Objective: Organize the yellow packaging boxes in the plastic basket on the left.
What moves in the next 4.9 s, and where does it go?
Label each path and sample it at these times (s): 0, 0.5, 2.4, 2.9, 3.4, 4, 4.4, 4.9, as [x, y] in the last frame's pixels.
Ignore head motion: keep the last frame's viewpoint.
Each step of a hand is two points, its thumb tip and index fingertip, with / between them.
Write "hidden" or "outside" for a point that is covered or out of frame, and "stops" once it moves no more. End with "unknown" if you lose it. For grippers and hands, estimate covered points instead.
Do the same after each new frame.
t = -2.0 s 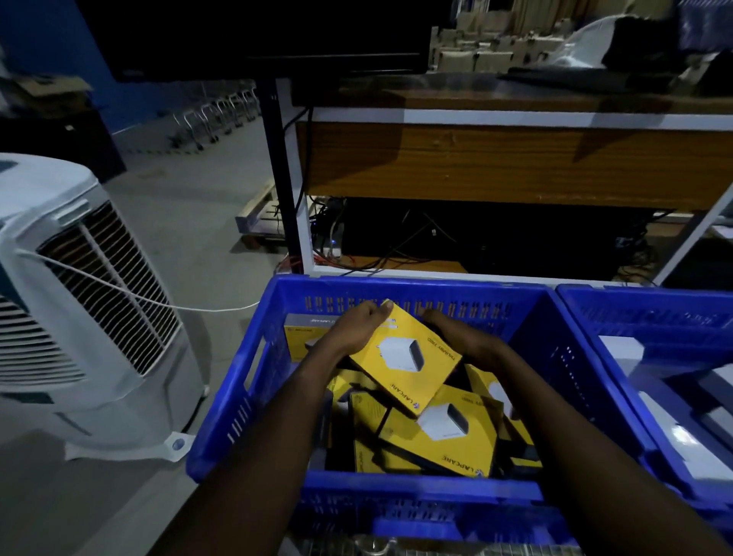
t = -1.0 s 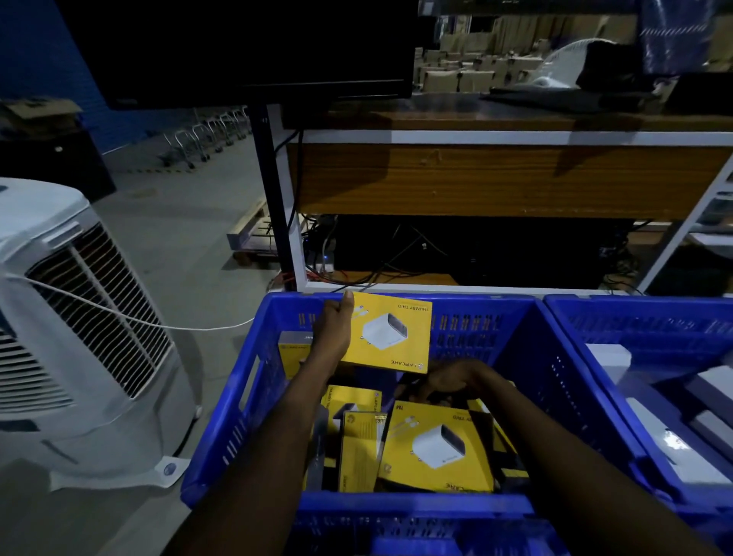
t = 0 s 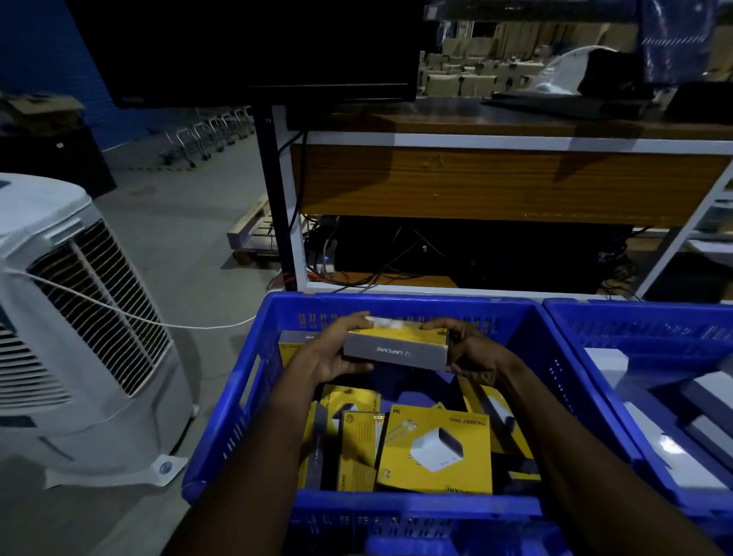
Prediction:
yellow Lapcare charger box: [396, 343] [415, 341] [387, 347] stops
yellow Lapcare charger box: [349, 404] [349, 404] [349, 404] [349, 404] [354, 408] [367, 399] [377, 377] [390, 331]
left hand: [373, 324]/[376, 322] [377, 325]/[391, 355] [364, 380]/[369, 363] [325, 387]/[326, 374] [337, 380]/[333, 381] [363, 360]/[359, 364] [376, 330]/[367, 344] [368, 299]/[364, 297]
right hand: [442, 364]/[420, 330] [432, 316]/[427, 336] [428, 353]/[426, 357] [413, 361]/[412, 372] [386, 379]/[385, 390] [391, 387]/[388, 374] [392, 354]/[389, 344] [425, 284]/[410, 302]

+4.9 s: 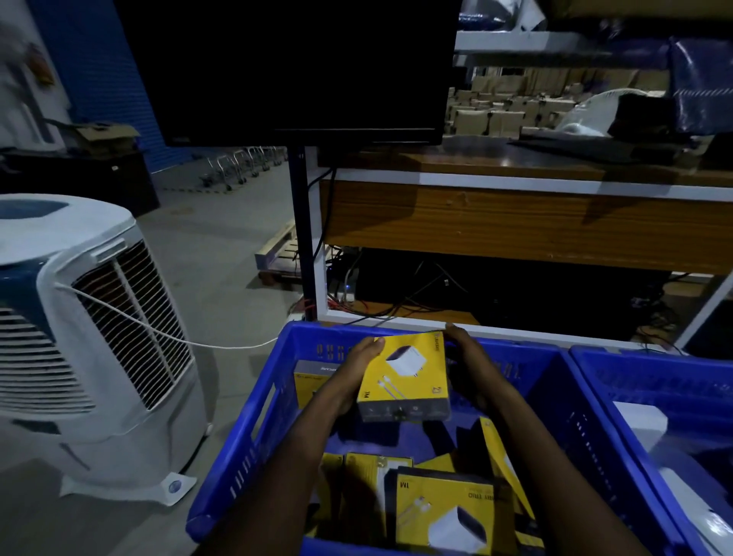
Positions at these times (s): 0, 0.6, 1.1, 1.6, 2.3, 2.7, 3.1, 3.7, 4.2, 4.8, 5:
yellow Lapcare charger box: [404, 375] [399, 377] [384, 407] [376, 408] [321, 398] stops
yellow Lapcare charger box: [447, 514] [447, 514] [447, 514] [447, 514] [447, 514] [447, 514] [447, 514] [451, 516] [424, 374] [428, 364] [427, 377]
left hand: [385, 336]/[382, 332] [364, 340]/[359, 348] [359, 394]/[363, 377] [367, 408]/[360, 413] [354, 406]/[350, 413] [387, 414]/[385, 420] [430, 437]/[429, 442] [435, 468]/[442, 459] [392, 356]/[405, 376] [395, 364]/[400, 360] [409, 378]/[404, 341]
right hand: [444, 324]/[428, 341] [423, 399]/[415, 366] [407, 408]/[408, 390] [409, 397]/[413, 381] [378, 415]/[380, 425] [397, 398]/[394, 399] [485, 433]/[461, 430] [461, 439]/[464, 447] [460, 327]/[435, 333] [436, 385]/[431, 356] [449, 396]/[433, 364]

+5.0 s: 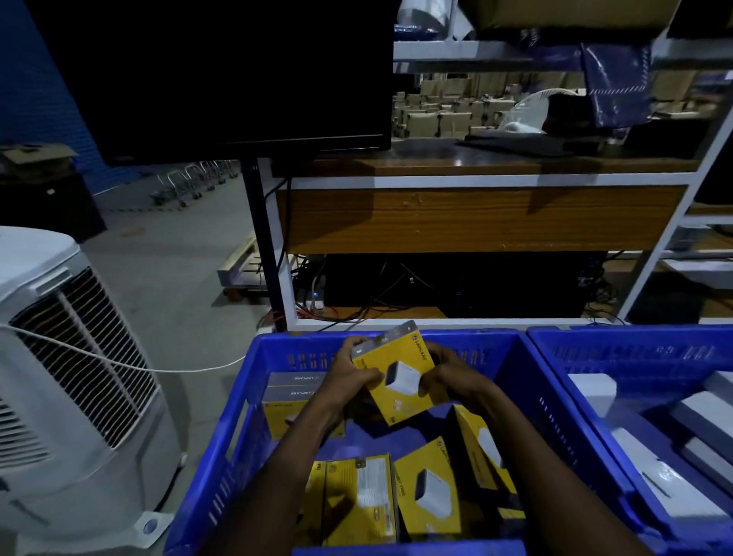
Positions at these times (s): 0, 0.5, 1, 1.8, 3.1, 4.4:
yellow Lapcare charger box: [397, 374] [389, 394] [380, 403] [368, 409] [351, 426] [351, 426]
yellow Lapcare charger box: [360, 499] [360, 499] [360, 499] [360, 499] [360, 499] [370, 397]
left hand: [381, 377]/[373, 341] [379, 390]/[363, 355] [364, 397]/[359, 369] [364, 410]/[357, 423] [326, 425]/[321, 430] [355, 377]/[362, 378]
right hand: [422, 390]/[403, 361] [419, 390]/[416, 373] [419, 400]/[423, 376] [414, 398]/[415, 395] [369, 432]/[363, 434] [406, 357]/[404, 375]

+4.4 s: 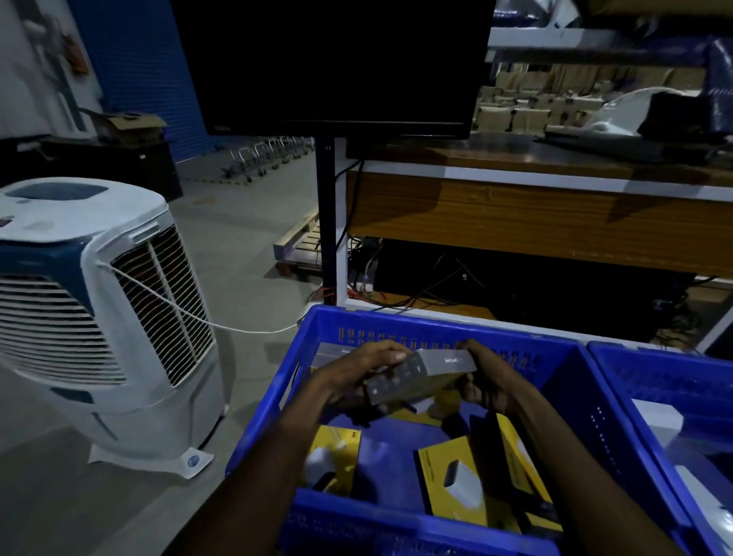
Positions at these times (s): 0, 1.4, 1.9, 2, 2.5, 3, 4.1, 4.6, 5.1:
yellow Lapcare charger box: [418, 377] [386, 393] [370, 402] [368, 403] [358, 400] [343, 395] stops
yellow Lapcare charger box: [329, 461] [329, 461] [329, 461] [329, 461] [329, 461] [329, 461] [329, 461] [317, 462] [343, 450]
left hand: [405, 356]/[410, 359] [370, 386]/[358, 332] [355, 388]/[344, 350] [360, 390]/[351, 375] [352, 404]/[351, 396] [349, 373]/[349, 374] [318, 396]/[319, 344] [317, 397]/[317, 344] [328, 385]/[319, 337]
right hand: [455, 347]/[451, 364] [416, 400]/[418, 384] [401, 395]/[403, 375] [399, 400]/[402, 380] [391, 418]/[387, 413] [389, 425]/[392, 436] [334, 448]/[342, 440] [346, 434]/[346, 436] [356, 412]/[355, 398]

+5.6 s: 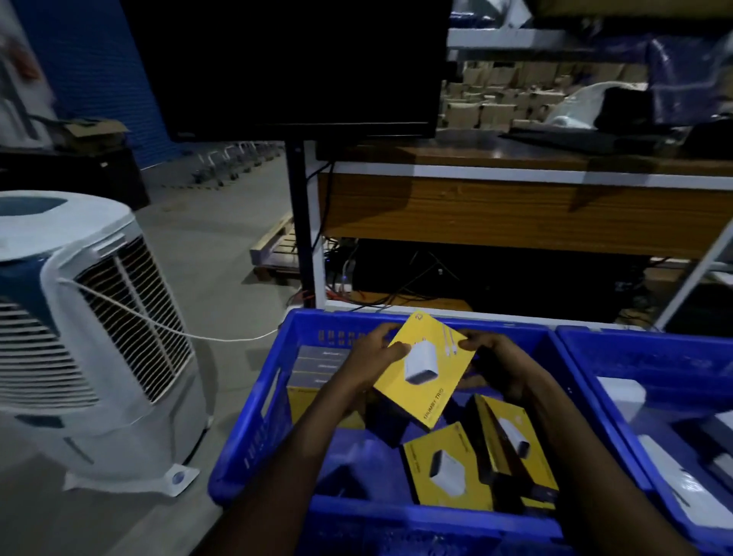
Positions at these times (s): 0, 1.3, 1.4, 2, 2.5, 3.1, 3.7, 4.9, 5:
yellow Lapcare charger box: [423, 367] [403, 398] [402, 399] [410, 403] [421, 399] stops
yellow Lapcare charger box: [514, 441] [514, 441] [514, 441] [514, 441] [514, 441] [525, 448] [531, 415] [391, 371] [390, 375]
left hand: [406, 346]/[402, 329] [392, 394]/[396, 368] [385, 392]/[395, 368] [400, 387]/[396, 383] [506, 394]/[495, 383] [515, 418]/[499, 389] [512, 376]/[494, 353] [384, 349]/[388, 344] [384, 353]/[389, 345]
right hand: [458, 347]/[444, 337] [438, 388]/[441, 387] [436, 392]/[446, 386] [457, 364]/[459, 362] [586, 381]/[589, 365] [572, 399]/[577, 354] [572, 391]/[578, 353] [421, 374]/[424, 320] [431, 361]/[427, 326]

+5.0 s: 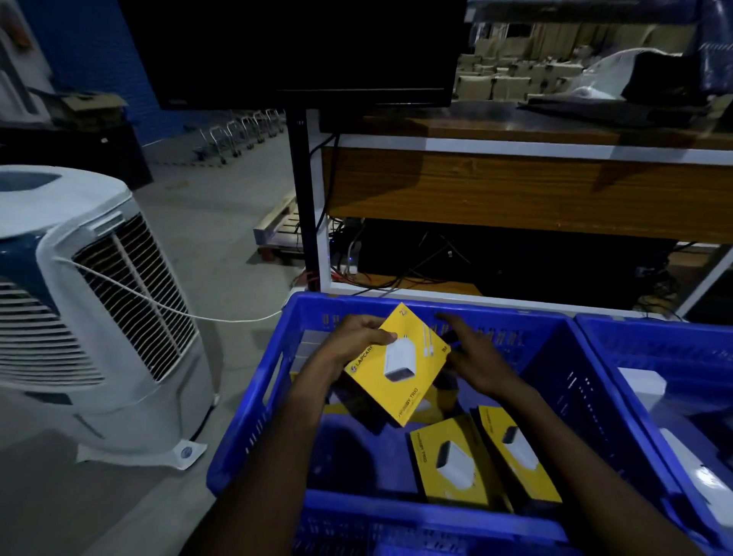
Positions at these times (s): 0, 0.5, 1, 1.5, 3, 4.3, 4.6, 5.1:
yellow Lapcare charger box: [397, 363] [350, 394] [339, 408] [342, 408] [332, 405] stops
yellow Lapcare charger box: [454, 463] [454, 463] [454, 463] [454, 463] [455, 464] [413, 369] [421, 377] [420, 399]
left hand: [391, 340]/[396, 332] [360, 380]/[369, 348] [323, 404]/[346, 348] [322, 407]/[354, 348] [472, 448]/[485, 426] [395, 313]/[402, 327] [403, 319]/[400, 342] [411, 386]/[409, 361]
right hand: [440, 349]/[437, 313] [398, 365]/[391, 349] [376, 383]/[382, 385] [365, 422]/[374, 411] [568, 405]/[594, 345] [460, 321]/[439, 318] [448, 350]/[439, 350] [443, 391]/[439, 371]

